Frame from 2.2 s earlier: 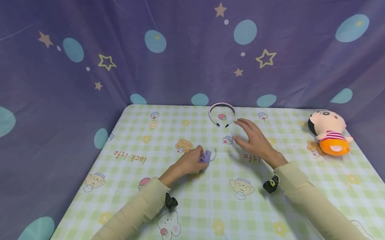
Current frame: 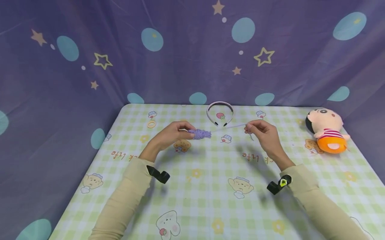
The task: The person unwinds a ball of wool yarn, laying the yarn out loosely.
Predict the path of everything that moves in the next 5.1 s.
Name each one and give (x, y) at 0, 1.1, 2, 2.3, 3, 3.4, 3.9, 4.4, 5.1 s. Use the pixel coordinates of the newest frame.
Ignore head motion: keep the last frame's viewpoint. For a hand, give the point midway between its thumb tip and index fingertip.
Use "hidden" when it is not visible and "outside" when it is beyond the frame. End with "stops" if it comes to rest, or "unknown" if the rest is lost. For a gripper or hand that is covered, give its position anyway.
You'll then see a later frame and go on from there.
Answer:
right hand: (243, 125) (291, 116) (280, 137) (273, 145) (256, 134) (228, 136) (207, 142) (212, 137) (244, 122)

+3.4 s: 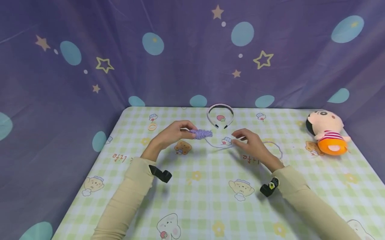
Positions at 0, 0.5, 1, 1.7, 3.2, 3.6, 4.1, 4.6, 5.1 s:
purple ball of wool yarn: (202, 134) (203, 134) (203, 134) (200, 135) (196, 136) (195, 133) (193, 126) (193, 126) (193, 137)
left hand: (192, 134) (193, 134) (193, 134) (191, 134) (186, 133) (185, 133) (182, 128) (182, 129) (181, 134)
right hand: (228, 138) (207, 144) (213, 139) (244, 124) (292, 126) (299, 126) (305, 129) (310, 129) (316, 127)

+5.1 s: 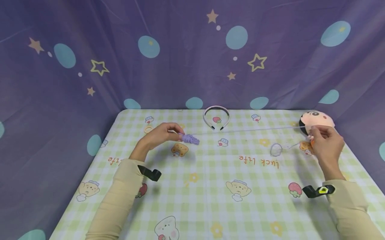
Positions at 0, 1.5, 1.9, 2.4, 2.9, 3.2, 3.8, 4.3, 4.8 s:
purple ball of wool yarn: (189, 139) (196, 132) (198, 132) (198, 131) (197, 133) (196, 133) stops
left hand: (178, 136) (185, 131) (186, 131) (186, 131) (185, 131) stops
right hand: (309, 127) (247, 134) (213, 138) (197, 147) (220, 135) (234, 129) (264, 125) (282, 125) (281, 135)

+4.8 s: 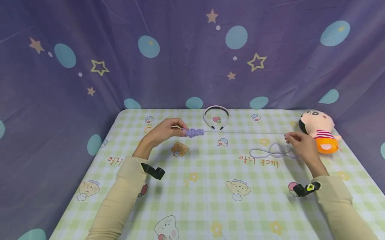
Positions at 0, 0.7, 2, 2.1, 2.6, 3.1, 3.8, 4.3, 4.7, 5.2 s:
right hand: (281, 135) (270, 132) (208, 139) (209, 138) (224, 134) (238, 130) (254, 128) (269, 129) (280, 130) (281, 135)

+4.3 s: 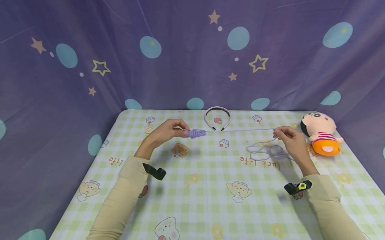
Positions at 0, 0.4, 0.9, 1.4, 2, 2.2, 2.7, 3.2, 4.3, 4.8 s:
purple ball of wool yarn: (196, 133) (195, 133) (195, 133) (197, 134) (199, 134) (199, 134) stops
right hand: (270, 130) (281, 132) (282, 137) (271, 142) (250, 127) (240, 127) (219, 131) (206, 139) (224, 127) (236, 126)

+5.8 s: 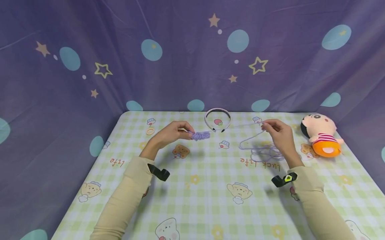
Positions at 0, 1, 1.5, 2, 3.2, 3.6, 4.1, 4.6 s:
purple ball of wool yarn: (200, 135) (198, 133) (197, 129) (199, 134) (195, 128) (195, 124) (199, 127) (203, 128)
right hand: (259, 123) (279, 125) (283, 127) (291, 126) (306, 124) (308, 127) (289, 137) (271, 136)

